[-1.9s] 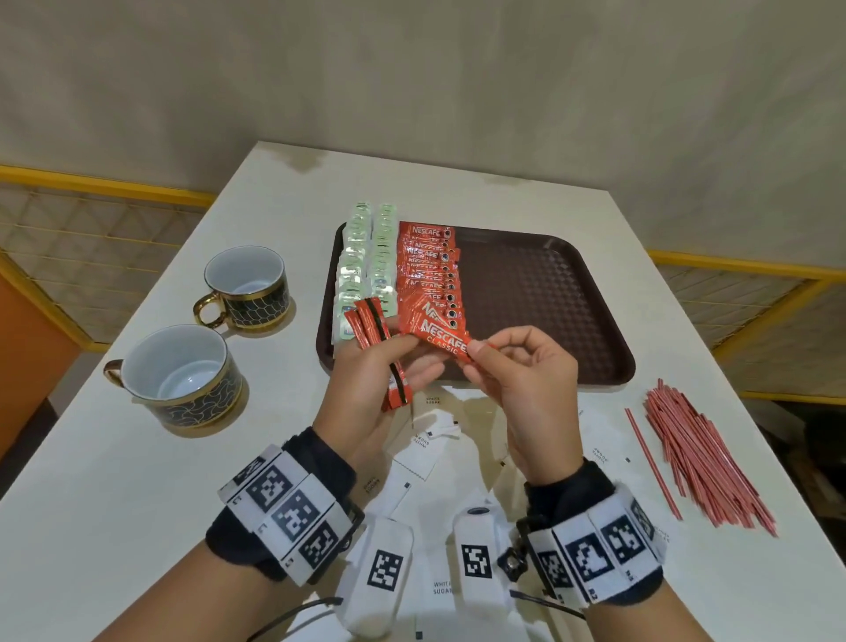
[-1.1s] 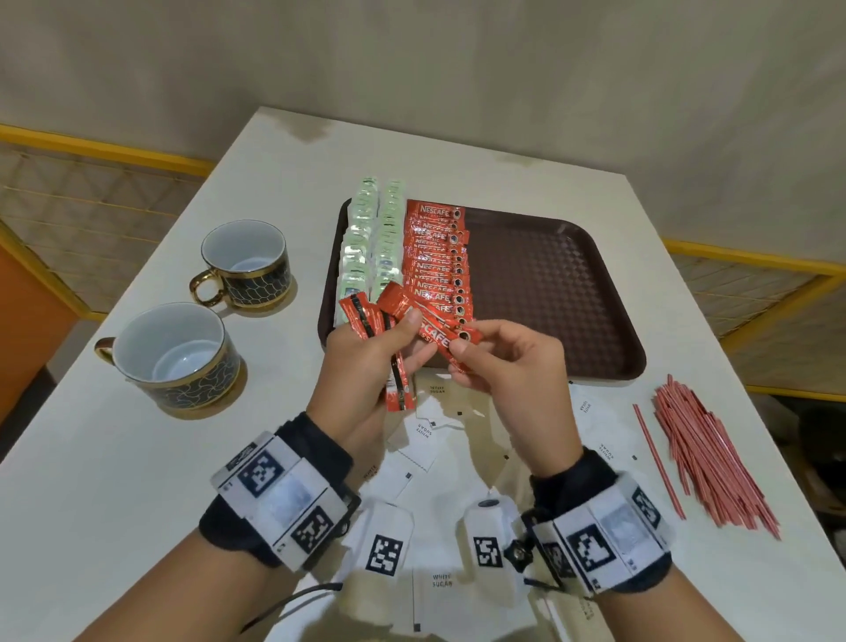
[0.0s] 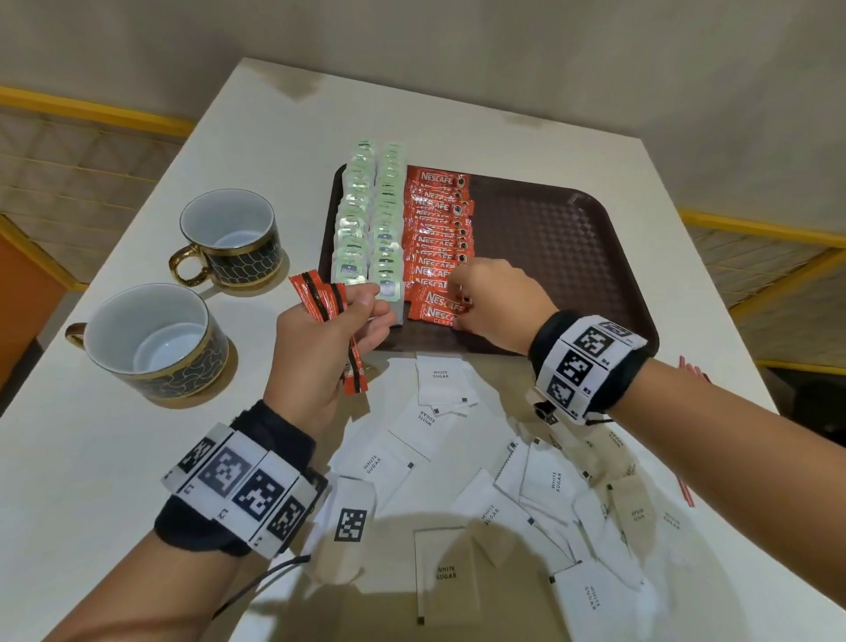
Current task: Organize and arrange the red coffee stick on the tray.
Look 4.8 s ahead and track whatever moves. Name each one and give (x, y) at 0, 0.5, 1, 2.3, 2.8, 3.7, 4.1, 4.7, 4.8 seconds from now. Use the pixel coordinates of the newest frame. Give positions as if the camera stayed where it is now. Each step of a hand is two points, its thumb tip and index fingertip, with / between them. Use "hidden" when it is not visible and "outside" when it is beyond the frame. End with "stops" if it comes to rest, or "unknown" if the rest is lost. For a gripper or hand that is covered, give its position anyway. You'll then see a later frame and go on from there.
red Nescafe coffee stick: (334, 307) (327, 307) (358, 327) (480, 342) (474, 343) (456, 370) (454, 300) (446, 319) (446, 318)
red Nescafe coffee stick: (317, 300) (308, 301) (341, 325) (419, 321) (426, 328) (460, 387) (462, 324) (458, 337) (457, 337)
left hand: (367, 294)/(371, 284) (363, 293)/(369, 285) (357, 272)/(386, 272) (418, 312)/(425, 307) (422, 301)/(408, 297) (450, 403)/(463, 373) (434, 323)/(446, 304) (420, 318)/(436, 301) (419, 319)/(435, 301)
right hand: (453, 317)/(453, 295) (443, 302)/(429, 284) (430, 286)/(438, 269) (464, 354)/(459, 333) (478, 343)/(474, 341) (468, 372)/(464, 360) (472, 319)/(471, 313) (465, 321)/(457, 315) (464, 320)/(457, 314)

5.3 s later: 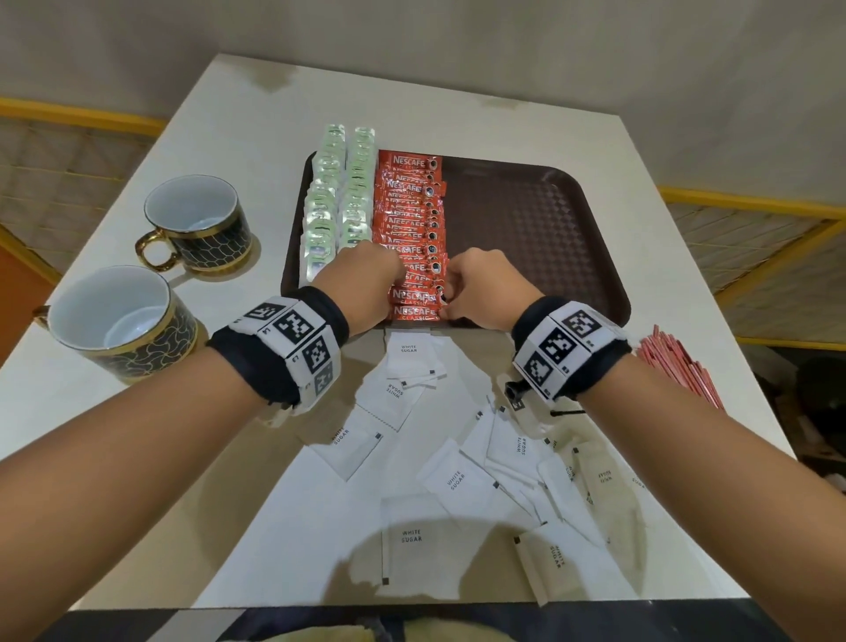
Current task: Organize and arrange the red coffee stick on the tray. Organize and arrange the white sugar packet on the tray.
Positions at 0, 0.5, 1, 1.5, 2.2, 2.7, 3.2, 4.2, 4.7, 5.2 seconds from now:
bunch of white sugar packets: hidden hidden (424, 402) (423, 379) (420, 328) (438, 330) (431, 333) (385, 348) (377, 333) (370, 325)
left hand: (388, 296)/(400, 283) (414, 330)/(435, 311) (409, 407)/(449, 374) (411, 411)/(422, 348) (421, 336)/(416, 331) (457, 293)/(483, 296) (434, 332)/(430, 302) (404, 350)/(403, 306) (392, 337)/(392, 299) (381, 327)/(382, 287)
right hand: (451, 309)/(456, 300) (511, 302)/(523, 307) (521, 433)/(527, 394) (529, 440)/(569, 403) (550, 385)/(541, 363) (524, 325)/(522, 308) (497, 386)/(503, 357) (505, 453)/(567, 416) (498, 416)/(527, 414) (539, 454)/(549, 440)

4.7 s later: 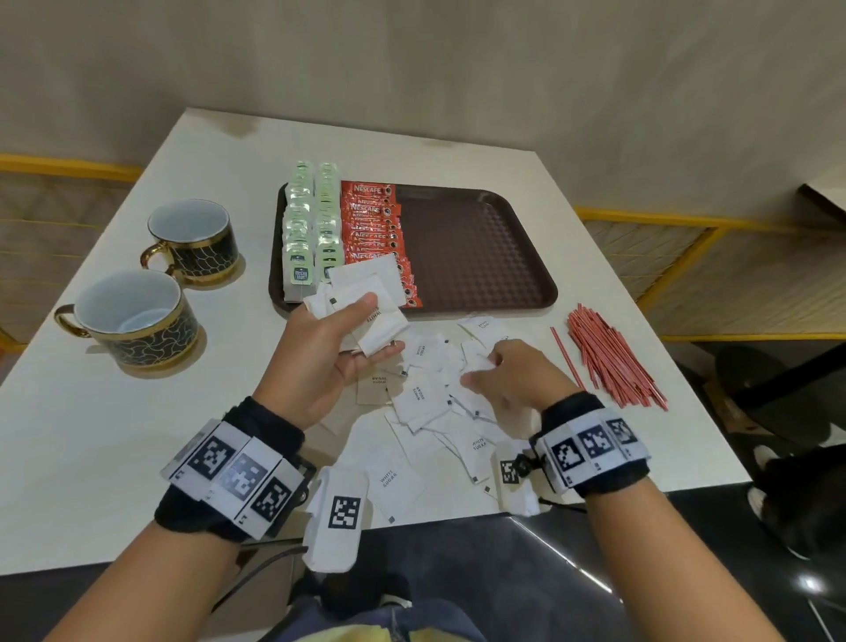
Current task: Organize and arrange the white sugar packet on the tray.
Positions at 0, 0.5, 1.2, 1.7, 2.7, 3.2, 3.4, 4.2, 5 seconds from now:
bunch of white sugar packets: (362, 299) (356, 296) (386, 296) (335, 303) (306, 294) (278, 287) (288, 292) (376, 286) (412, 223)
small bunch of white sugar packets: hidden hidden hidden hidden hidden (415, 374) (427, 321) hidden hidden
left hand: (374, 301)/(371, 275) (364, 294)/(361, 270) (400, 267)/(416, 267) (349, 290)/(351, 268) (314, 275)/(320, 263) (284, 268)/(294, 260) (294, 273)/(304, 263) (387, 276)/(394, 252) (425, 213)/(422, 198)
right hand: (462, 374)/(485, 371) (497, 400)/(504, 390) (396, 304)/(403, 289) (421, 425)/(432, 358) (389, 354)/(441, 329) (407, 385)/(423, 348) (429, 320)/(424, 303) (418, 279)/(425, 271) (505, 226)/(506, 223)

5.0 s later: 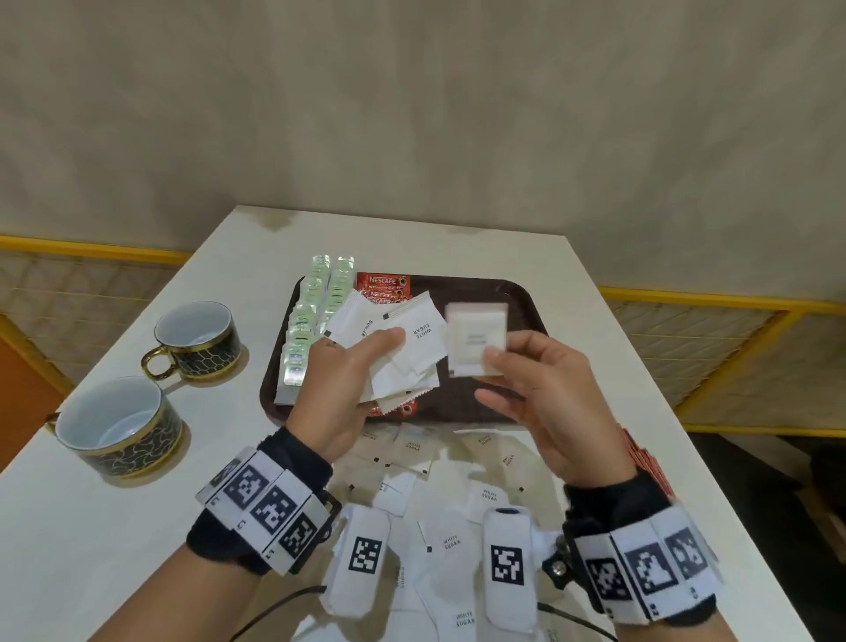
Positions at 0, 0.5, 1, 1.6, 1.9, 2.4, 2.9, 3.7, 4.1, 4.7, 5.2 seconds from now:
bunch of white sugar packets: (389, 344) (341, 337) (355, 342) (357, 339) (350, 320) (366, 304) (359, 326) (364, 334) stops
white sugar packet: (476, 339) (439, 339) (439, 272) (399, 327) (411, 280) (423, 269) (436, 278) (457, 281) (455, 280) (455, 293) (455, 293)
left hand: (403, 334)/(404, 315) (358, 322)/(365, 303) (364, 342)/(370, 314) (366, 336)/(364, 311) (362, 315)/(356, 295) (377, 296)/(372, 278) (371, 316)/(367, 296) (376, 326)/(376, 310) stops
right hand: (489, 352)/(490, 348) (443, 320)/(442, 316) (453, 274)/(439, 253) (406, 329)/(410, 327) (419, 280)/(426, 276) (432, 274)/(437, 266) (446, 278)/(448, 269) (461, 282)/(471, 271) (462, 282)/(468, 271) (434, 284)/(438, 260) (430, 283)/(427, 261)

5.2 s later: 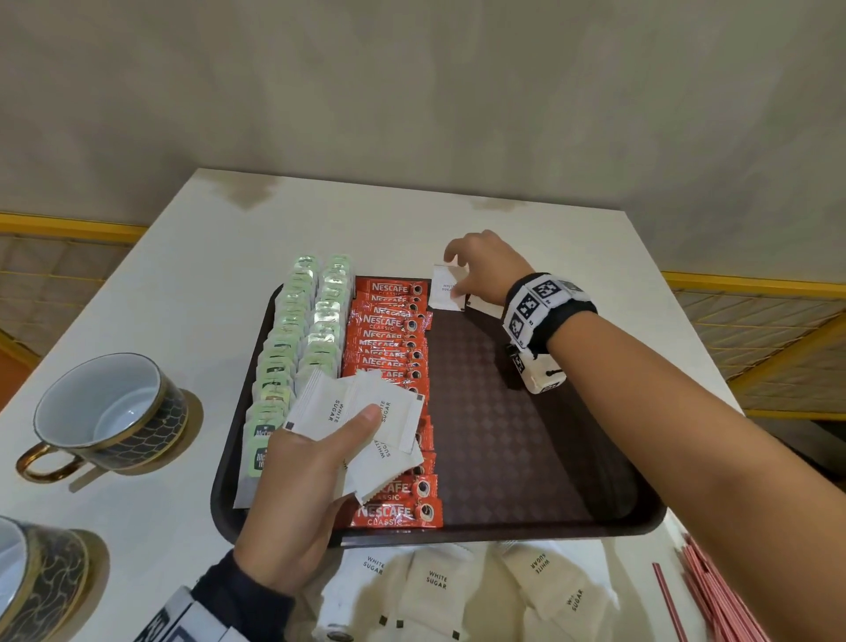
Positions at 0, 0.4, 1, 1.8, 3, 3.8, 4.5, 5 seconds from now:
bunch of white sugar packets: (360, 426) (364, 428) (362, 419) (388, 400) (377, 419) (378, 431) (317, 415) (321, 422)
white sugar packet: hidden hidden hidden (469, 377) (454, 467) (448, 482) (464, 311) (486, 304)
left hand: (380, 413)/(378, 381) (383, 414)/(381, 380) (380, 403)/(383, 378) (406, 407)/(407, 357) (409, 438)/(412, 375) (418, 447)/(409, 390) (352, 412)/(352, 370) (356, 420)/(356, 378)
right hand: (454, 290)/(450, 258) (498, 303)/(494, 267) (491, 288)/(489, 239) (490, 377)/(483, 360) (452, 436)/(445, 435) (437, 471)/(440, 449) (466, 304)/(475, 295) (492, 303)/(505, 297)

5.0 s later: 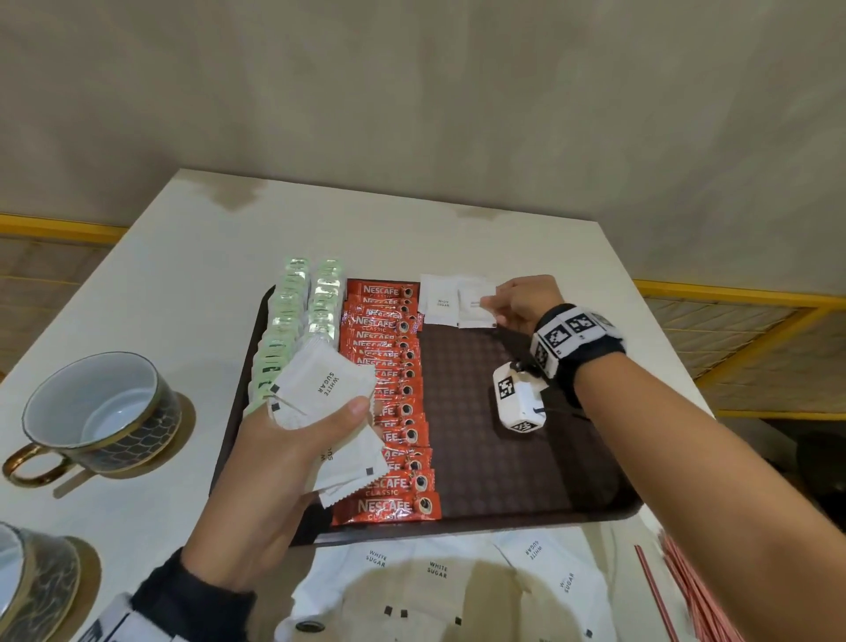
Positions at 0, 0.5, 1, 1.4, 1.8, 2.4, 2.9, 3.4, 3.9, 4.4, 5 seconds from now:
bunch of white sugar packets: (328, 416) (326, 415) (344, 376) (382, 416) (390, 435) (390, 451) (371, 447) (364, 437) (285, 426) (301, 431) (307, 438)
white sugar packet: (476, 306) (471, 305) hidden hidden hidden (485, 346) (485, 346) (485, 346) hidden hidden hidden
white sugar packet: hidden hidden hidden (403, 365) (507, 377) (478, 467) (521, 496) (455, 507) (463, 313) (454, 322) (477, 314)
white sugar packet: hidden hidden hidden hidden hidden hidden (424, 475) (412, 486) (451, 307) (441, 310) (441, 310)
left hand: (364, 412)/(360, 373) (359, 411)/(358, 370) (354, 362)/(369, 334) (423, 410)/(423, 358) (417, 447)/(427, 387) (414, 451)/(417, 394) (400, 471)/(400, 403) (411, 481)/(402, 403) (329, 426)/(319, 380) (339, 437)/(331, 386) (365, 463)/(340, 398)
right hand: (480, 305)/(493, 299) (477, 300)/(485, 296) (402, 325)/(424, 343) (406, 378)/(419, 365) (530, 381)/(508, 344) (481, 446)/(472, 438) (530, 488)/(538, 442) (436, 488)/(430, 458) (458, 308)/(472, 299) (450, 311)/(465, 303) (487, 313)/(498, 304)

